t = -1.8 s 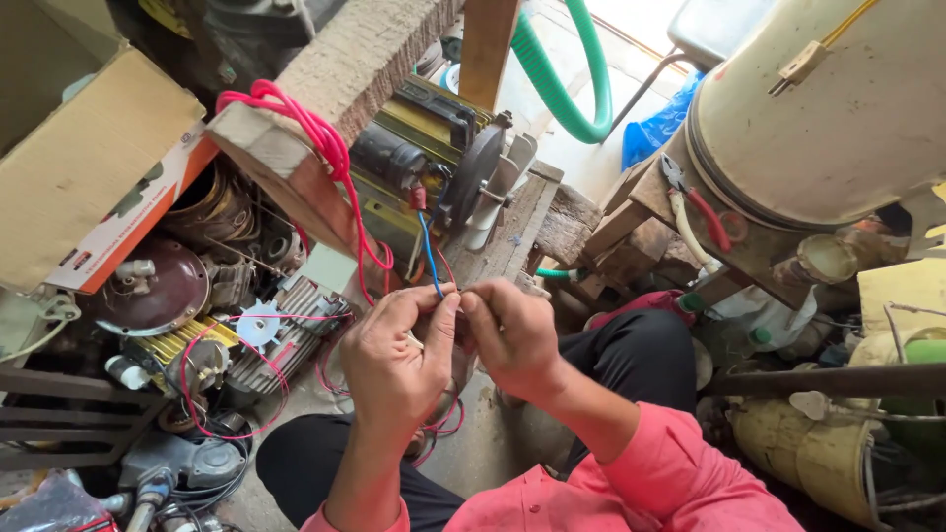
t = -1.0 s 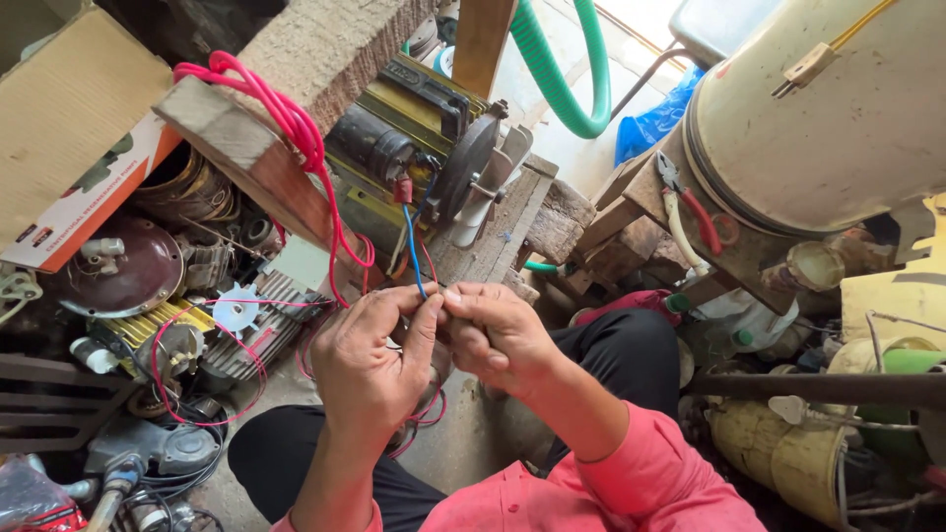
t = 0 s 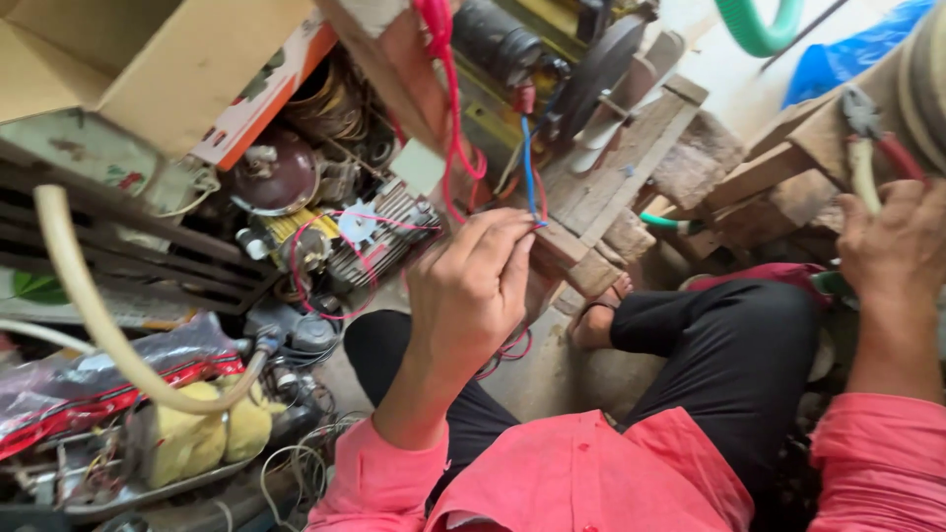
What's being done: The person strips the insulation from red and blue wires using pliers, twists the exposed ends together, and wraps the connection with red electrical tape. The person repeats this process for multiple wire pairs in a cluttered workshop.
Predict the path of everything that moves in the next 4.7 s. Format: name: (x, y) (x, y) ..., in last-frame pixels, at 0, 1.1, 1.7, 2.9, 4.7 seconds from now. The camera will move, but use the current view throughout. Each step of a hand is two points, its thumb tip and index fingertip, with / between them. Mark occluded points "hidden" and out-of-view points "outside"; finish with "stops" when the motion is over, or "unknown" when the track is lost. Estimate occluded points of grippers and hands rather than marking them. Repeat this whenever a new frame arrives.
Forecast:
pliers with red and cream handles: (872, 148) (650, 239) (638, 241) (617, 264) hidden
coiled red cable: (443, 52) (443, 123) (450, 142) (442, 137) (458, 135)
left hand: (528, 237)/(525, 223) (530, 244)/(554, 206) (537, 242)/(557, 204) (512, 253)/(543, 202) (480, 273)/(450, 252)
right hand: (843, 192)/(883, 191) (680, 240)/(692, 220) (681, 229)/(693, 222) (642, 295)/(629, 255) (756, 191)/(780, 160)

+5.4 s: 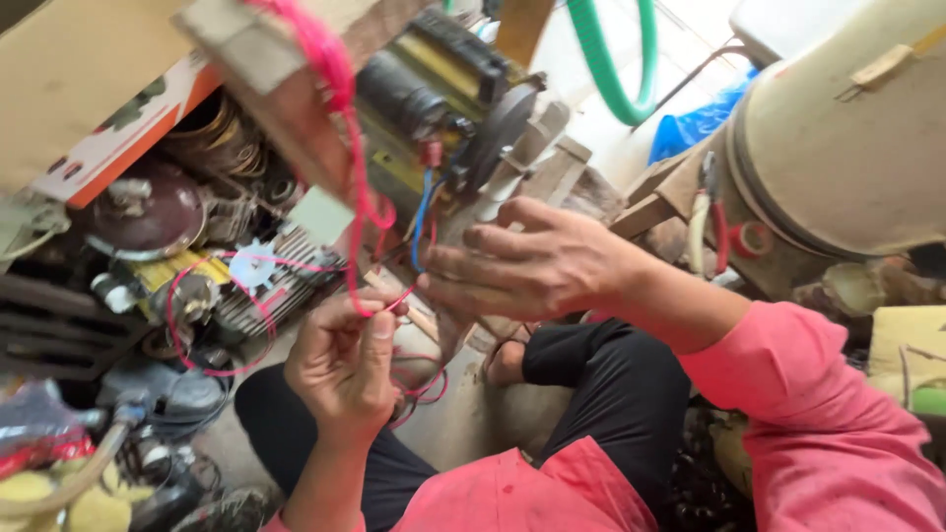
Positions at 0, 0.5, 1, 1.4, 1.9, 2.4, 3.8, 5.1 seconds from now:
coiled red cable: (344, 111) (403, 173) (399, 178) (383, 187) (346, 189) (346, 193) (342, 192) (336, 186)
blue and red motor wire bunch: (420, 229) (440, 195) (450, 202) (442, 217) (427, 232) (423, 229) (409, 219) (394, 208)
left hand: (386, 313)/(375, 302) (407, 299)/(396, 291) (408, 299)/(369, 263) (403, 286)/(374, 252) (390, 280)/(362, 261) (395, 285)/(368, 271) (406, 269)/(380, 241) (384, 294)/(392, 250)
right hand: (484, 279)/(430, 282) (438, 257)/(409, 260) (437, 276)/(430, 262) (435, 290)/(442, 268) (444, 282)/(447, 259) (417, 288)/(432, 264) (430, 262)/(421, 249) (428, 244)/(410, 236)

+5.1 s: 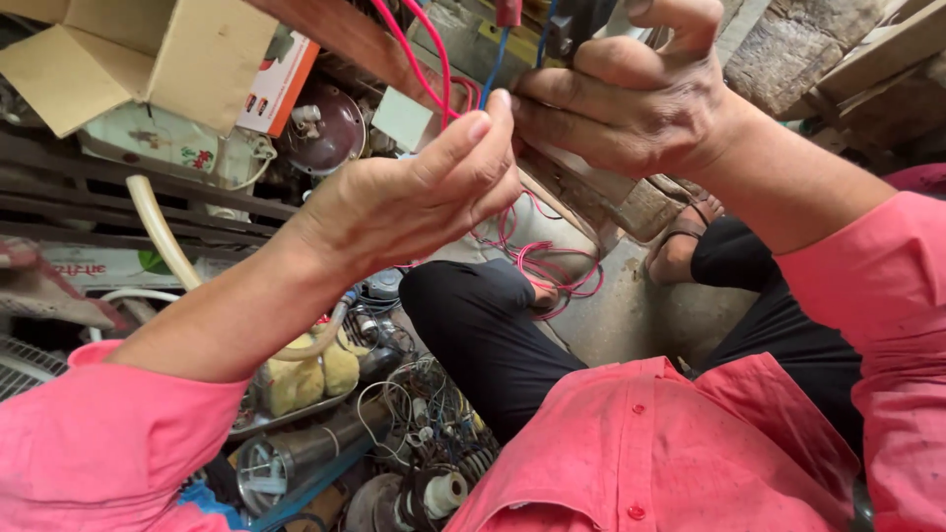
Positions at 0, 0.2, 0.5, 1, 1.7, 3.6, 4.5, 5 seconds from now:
coiled red cable: (421, 59) (412, 45) (399, 62) (394, 57) (348, 55) hidden (422, 49) (399, 21)
blue and red motor wire bunch: (492, 74) (495, 69) (518, 93) (519, 100) (518, 83) hidden (506, 85) (576, 156)
left hand: (490, 182)/(494, 129) (481, 170)/(483, 141) (513, 178)/(497, 150) (522, 168)/(502, 149) (469, 174)/(511, 126) (646, 233)/(612, 223) (481, 178)/(540, 125) (554, 148)/(542, 137)
right hand: (543, 116)/(517, 108) (549, 124)/(521, 106) (558, 141)/(562, 127) (533, 164)/(557, 162) (531, 169)/(532, 148) (754, 19)/(760, 21) (554, 176)/(568, 149) (566, 157)/(586, 149)

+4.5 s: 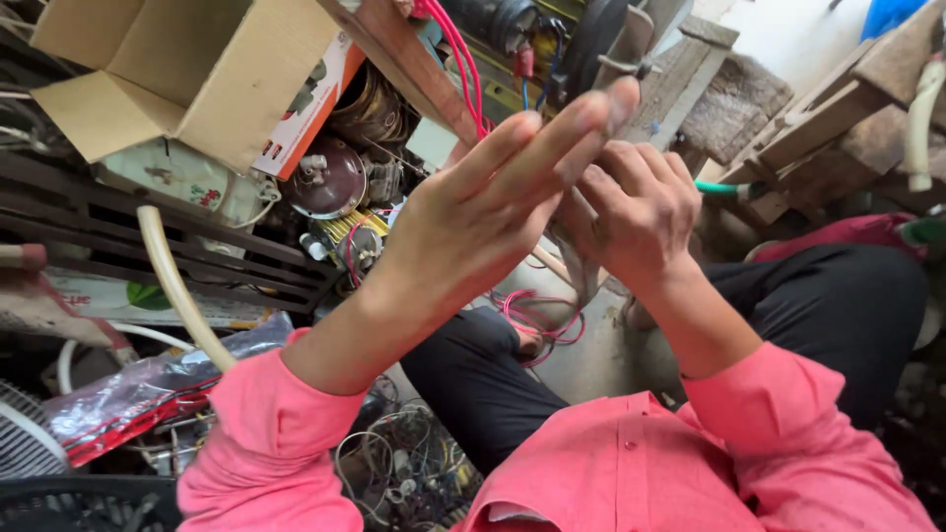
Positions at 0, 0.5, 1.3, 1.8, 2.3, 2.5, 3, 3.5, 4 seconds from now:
coiled red cable: (464, 66) (440, 53) (428, 60) (436, 77) (452, 77) (452, 77) (436, 88) (436, 85) (458, 102)
blue and red motor wire bunch: (529, 98) (581, 165) (575, 164) (574, 162) (563, 167) (560, 174) (525, 104) (521, 111) (520, 126)
left hand: (503, 177)/(557, 128) (561, 162)/(550, 154) (519, 162)/(526, 163) (519, 164)/(531, 158) (527, 165)/(547, 132) (532, 170)/(543, 153) (511, 174)/(533, 141) (510, 178)/(521, 153) (507, 208)/(483, 189)
right hand: (560, 187)/(573, 162) (570, 173)/(587, 166) (605, 175)/(615, 158) (590, 174)/(599, 154) (569, 175)/(583, 164) (562, 188)/(572, 173) (556, 190)/(569, 164) (555, 186)/(547, 173) (558, 155)/(555, 163)

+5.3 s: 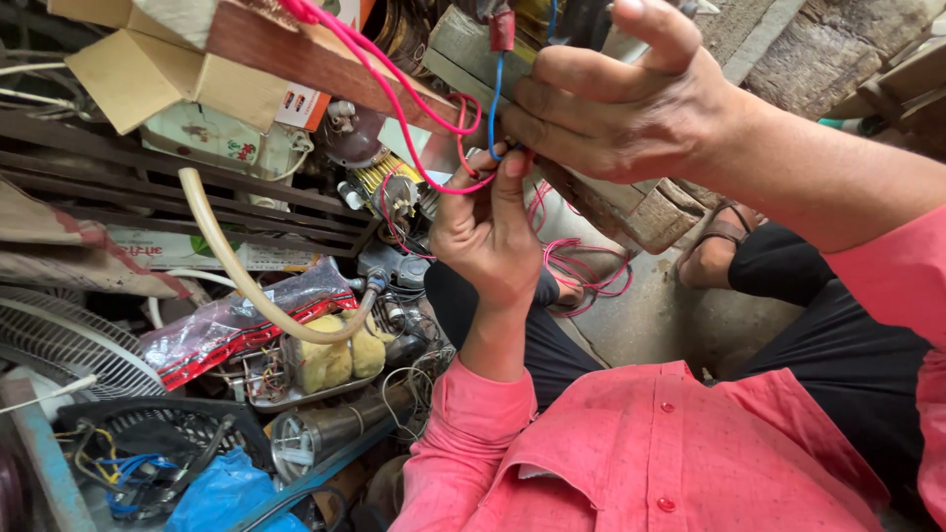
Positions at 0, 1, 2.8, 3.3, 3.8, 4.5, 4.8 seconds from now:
roll of red electrical tape: hidden hidden hidden (586, 292) (722, 112) (699, 61) (701, 98)
coiled red cable: (387, 81) outside (499, 80) (499, 80) (499, 80) (493, 115) (471, 124)
blue and red motor wire bunch: (494, 111) (490, 76) (505, 128) stops
left hand: (513, 161)/(498, 149) (475, 157)/(475, 157) (532, 382)/(578, 337) (614, 338)/(586, 243) (531, 178)/(489, 145) (518, 167)/(494, 138) (479, 147)/(483, 136)

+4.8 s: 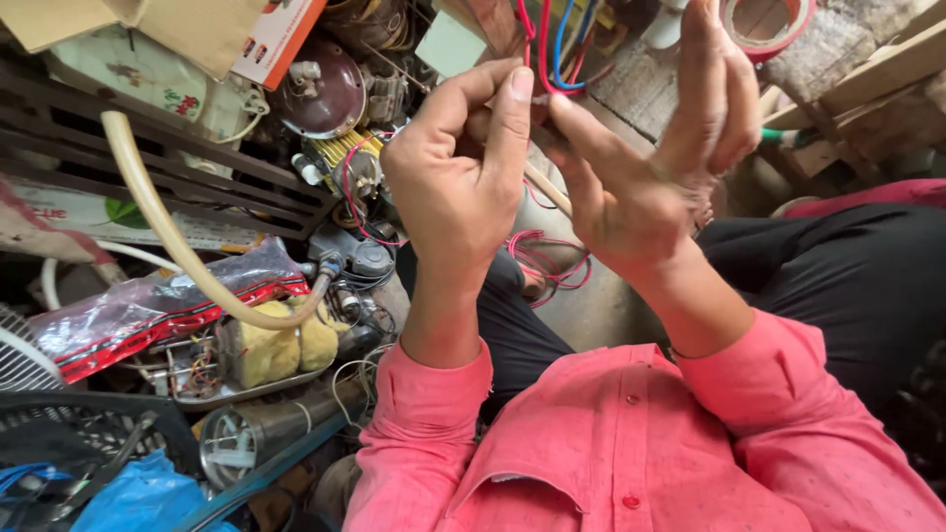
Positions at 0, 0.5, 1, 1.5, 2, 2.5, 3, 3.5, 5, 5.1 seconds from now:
coiled red cable: (542, 37) (552, 47) (531, 49) (538, 59) (530, 51) (515, 57) (537, 53) (535, 51) (521, 49) (523, 50)
thin red and beige motor wire pair: (526, 59) (532, 71) (513, 78) (509, 82) (510, 83) (523, 127) (525, 122) (524, 125) (520, 120) (520, 118)
left hand: (518, 84)/(517, 76) (533, 98)/(530, 97) (512, 107)/(511, 103) (510, 110)/(516, 118) (503, 114)/(505, 123) (502, 119)/(497, 118) (513, 121)/(502, 119) (513, 123)/(498, 122) (509, 129)/(506, 127) (506, 128)/(501, 123)
right hand: (559, 145)/(562, 101) (548, 126)/(544, 96) (562, 149)/(564, 114) (578, 138)/(559, 108) (561, 175)/(533, 131) (559, 135)/(516, 125) (565, 124)/(531, 116) (558, 126)/(513, 130) (562, 116)/(537, 110) (566, 116)/(536, 114)

